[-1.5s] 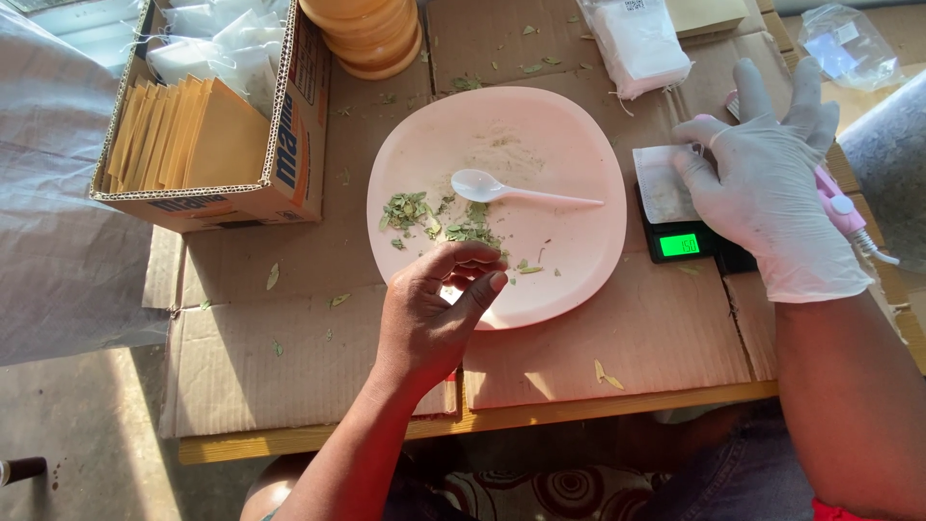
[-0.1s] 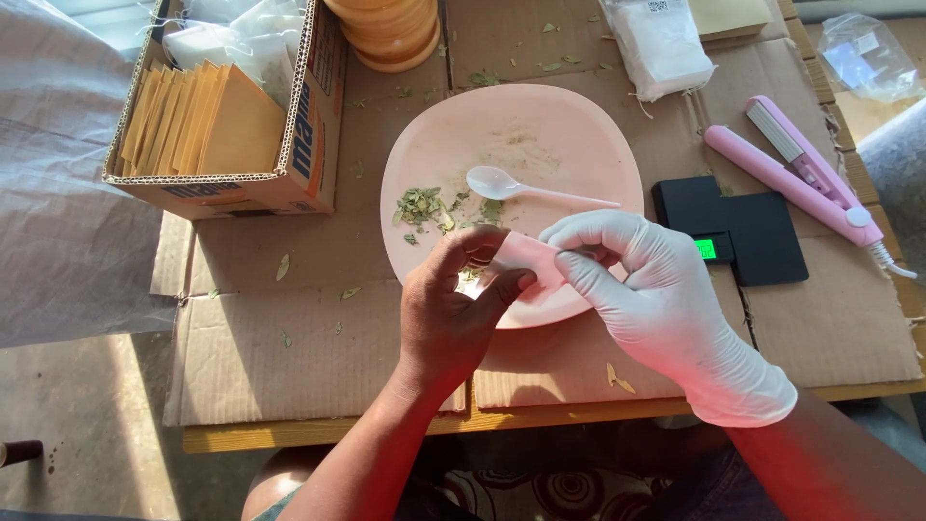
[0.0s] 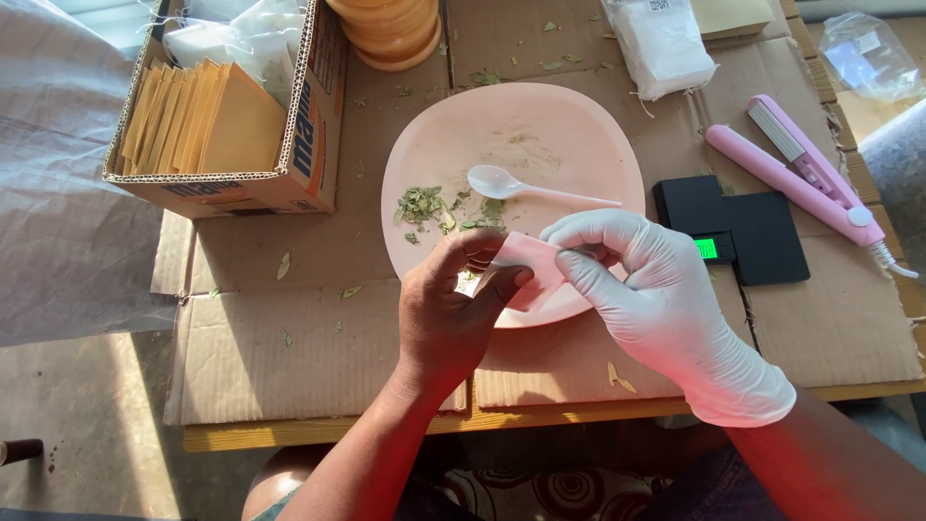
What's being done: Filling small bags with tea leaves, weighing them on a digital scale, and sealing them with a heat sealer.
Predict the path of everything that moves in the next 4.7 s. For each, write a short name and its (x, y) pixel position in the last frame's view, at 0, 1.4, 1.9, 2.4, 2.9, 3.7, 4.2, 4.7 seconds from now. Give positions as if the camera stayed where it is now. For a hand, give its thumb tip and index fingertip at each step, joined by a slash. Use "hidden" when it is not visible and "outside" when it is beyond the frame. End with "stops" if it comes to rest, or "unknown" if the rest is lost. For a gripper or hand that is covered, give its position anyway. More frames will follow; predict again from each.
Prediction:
small white tea bag with leaves: (530, 268) (525, 282) (524, 282) (527, 285) (522, 281) (535, 253) (535, 249) (519, 250)
left hand: (525, 271)/(508, 247) (527, 269)/(515, 276) (516, 266)/(514, 273) (513, 267)/(517, 276) (511, 265)/(520, 272) (541, 301)/(527, 230) (514, 274)/(524, 241) (533, 294)/(508, 226)
right hand: (562, 256)/(550, 250) (547, 272)/(543, 272) (546, 275)/(541, 272) (546, 275)/(536, 268) (546, 278)/(538, 275) (571, 253)/(569, 243) (562, 254)/(553, 244) (567, 250)/(543, 238)

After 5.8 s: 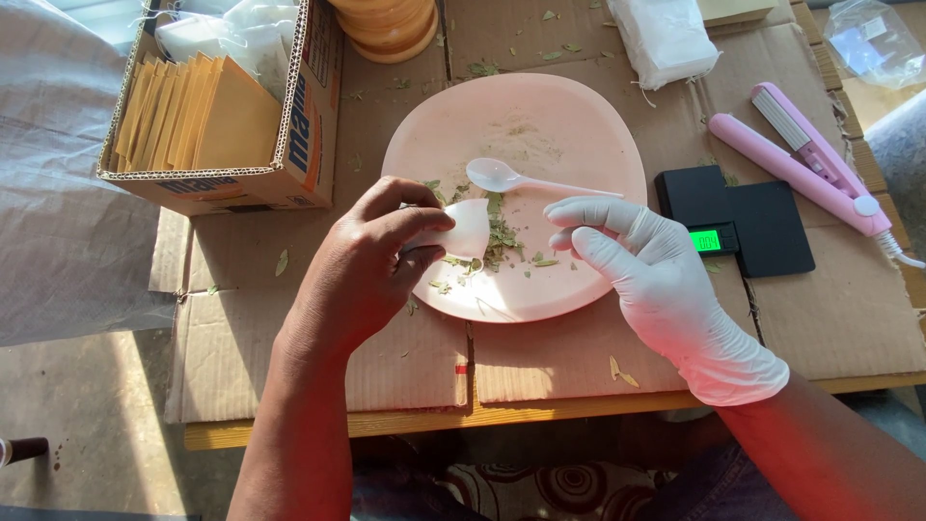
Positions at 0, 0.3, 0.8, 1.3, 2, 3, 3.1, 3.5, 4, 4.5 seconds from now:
small white tea bag with leaves: (457, 230) (454, 230) (458, 233) (464, 229) (470, 219) (477, 214) (476, 203) (521, 212) (554, 227) (549, 245)
left hand: (434, 248)/(449, 226) (430, 244)/(448, 219) (430, 230)/(451, 225) (425, 230)/(454, 220) (434, 224)/(459, 210) (446, 224)/(463, 206) (455, 225)/(462, 200) (516, 254)/(496, 207) (538, 268)/(512, 201) (517, 261)/(520, 221)
right hand: (578, 235)/(555, 219) (574, 235)/(551, 221) (575, 236)/(550, 225) (575, 237)/(551, 226) (577, 237)/(552, 225) (570, 242)/(546, 227) (569, 241)/(546, 225) (573, 256)/(557, 209) (592, 231)/(581, 205) (575, 234)/(558, 223)

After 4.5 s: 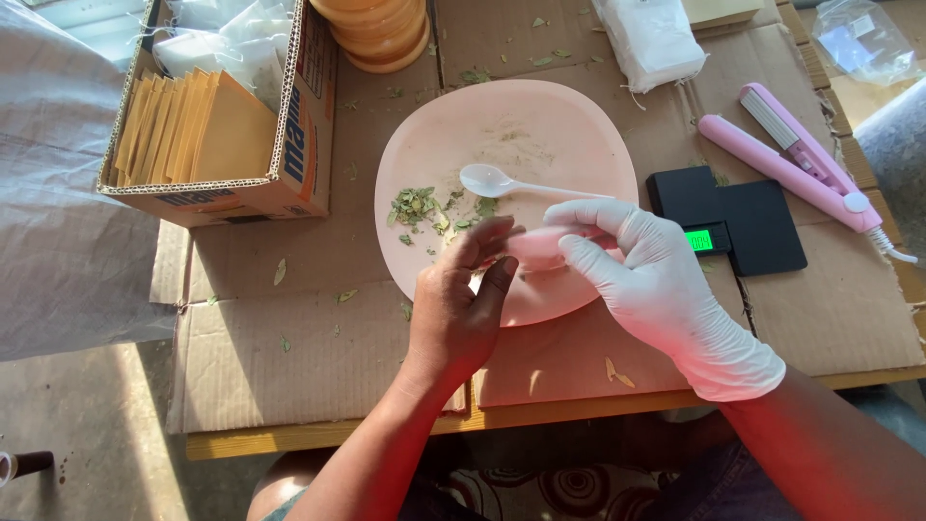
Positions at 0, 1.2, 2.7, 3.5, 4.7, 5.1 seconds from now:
small white tea bag with leaves: (540, 247) (535, 256) (694, 170) (712, 148) (501, 247) (501, 249)
left hand: (509, 264)/(510, 225) (536, 274)/(525, 233) (478, 246)/(473, 215) (500, 255)/(496, 227) (485, 258)/(481, 246) (488, 259)/(485, 252)
right hand: (564, 236)/(548, 226) (569, 246)/(560, 236) (723, 157)/(725, 147) (739, 148)/(753, 121) (752, 223)/(725, 227) (745, 228)/(716, 241)

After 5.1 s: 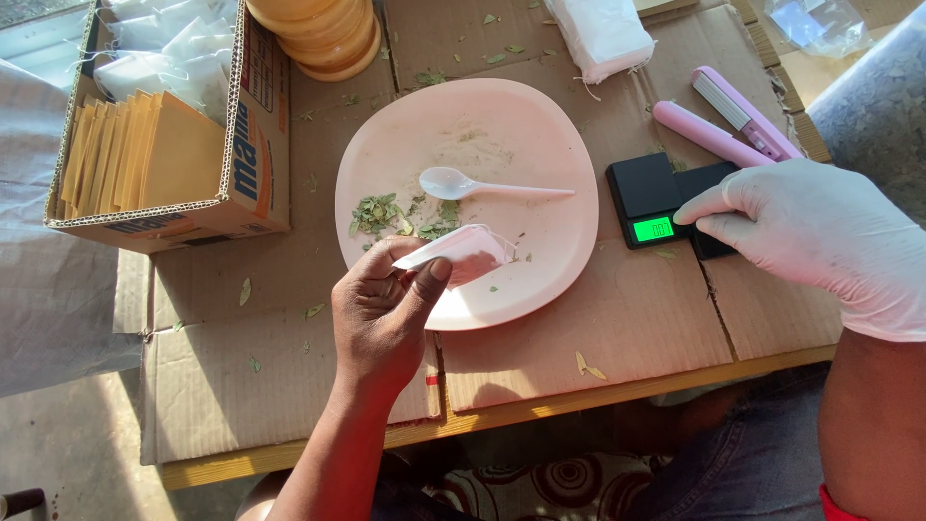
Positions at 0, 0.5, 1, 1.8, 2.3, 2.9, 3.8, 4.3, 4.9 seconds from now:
small white tea bag with leaves: (459, 253) (464, 258) (520, 278) (656, 155) (648, 165) stops
left hand: (445, 265)/(443, 257) (451, 267)/(451, 257) (507, 287)/(506, 284) (479, 273)/(482, 270) stops
right hand: (705, 212)/(680, 227) (701, 202)/(678, 205) (538, 266)/(516, 264) (679, 135)/(681, 160) (671, 140)/(654, 146) (677, 149)/(656, 114) (675, 155)/(657, 112) (722, 113)/(703, 83) (715, 106)/(701, 82)

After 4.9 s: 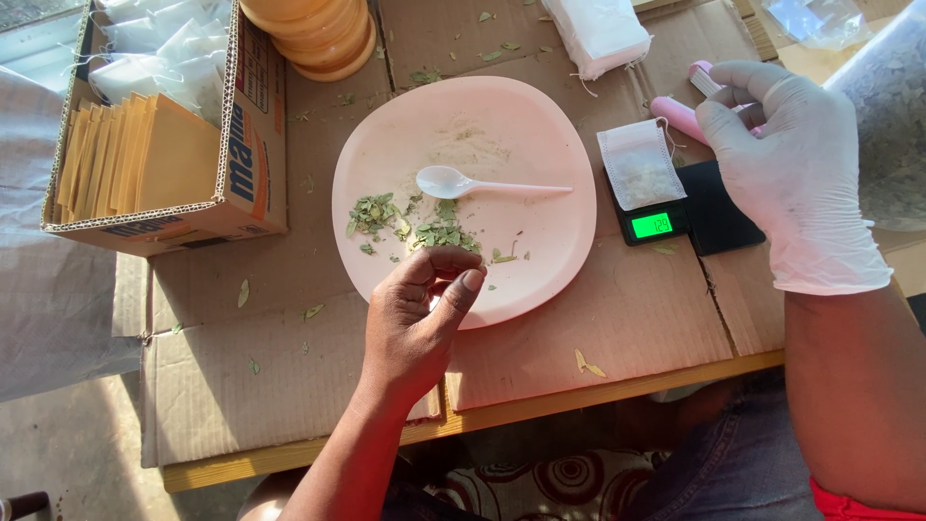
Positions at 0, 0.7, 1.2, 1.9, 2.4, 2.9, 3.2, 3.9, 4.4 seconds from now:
small white tea bag with leaves: (639, 165) (639, 165) (639, 165) (639, 165) (639, 165) (639, 165) (642, 169) (500, 268) (433, 238)
left hand: (477, 274)/(481, 271) (478, 275)/(482, 271) (478, 275)/(483, 273) (478, 275)/(483, 274) (478, 277)/(482, 274) (479, 275)/(484, 275) (477, 274)/(482, 272) (497, 288)/(500, 278) (440, 257)/(441, 240)
right hand: (712, 100)/(698, 77) (708, 100)/(695, 83) (709, 103)/(692, 85) (685, 111)/(691, 80) (664, 115)/(677, 107) (655, 130)/(634, 121) (671, 124)/(650, 122) (575, 225)/(541, 199) (737, 149)/(731, 126)

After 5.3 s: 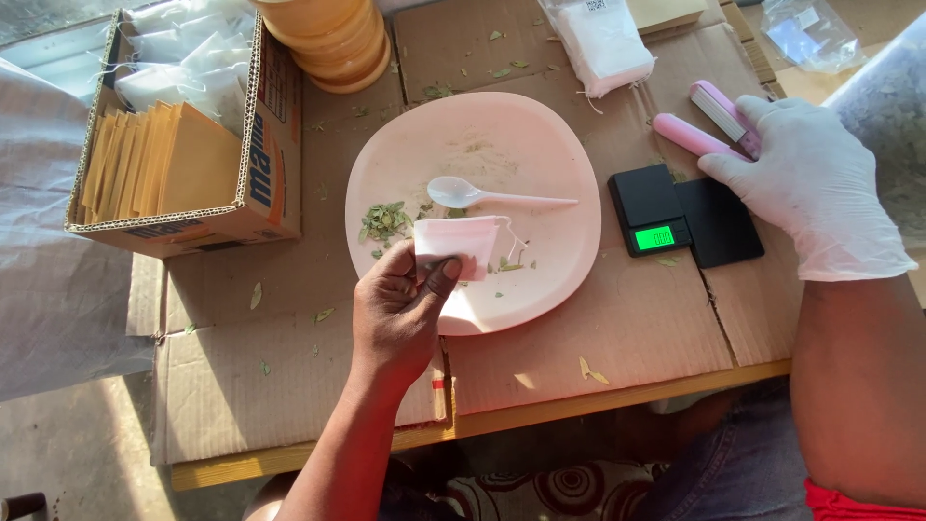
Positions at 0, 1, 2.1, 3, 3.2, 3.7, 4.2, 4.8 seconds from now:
small white tea bag with leaves: (454, 247) (470, 254) (500, 284) (504, 287) (504, 287) (497, 286) (478, 282) (474, 283)
pink heat sealer: (723, 135) (763, 117) (578, 247) (571, 251) (570, 251) (535, 251) (466, 255) (461, 260)
left hand: (457, 265)/(460, 249) (470, 268)/(475, 255) (491, 281)/(496, 269) (493, 283)/(500, 275) (493, 283)/(500, 273) (487, 283)/(493, 276) (473, 275)/(474, 249) (462, 272)/(462, 249)
right hand: (708, 160)/(740, 141) (701, 160)/(696, 94) (555, 279)/(534, 219) (548, 273)/(529, 225) (547, 274)/(529, 225) (540, 269)/(521, 223) (524, 263)/(505, 225) (522, 276)/(502, 237)

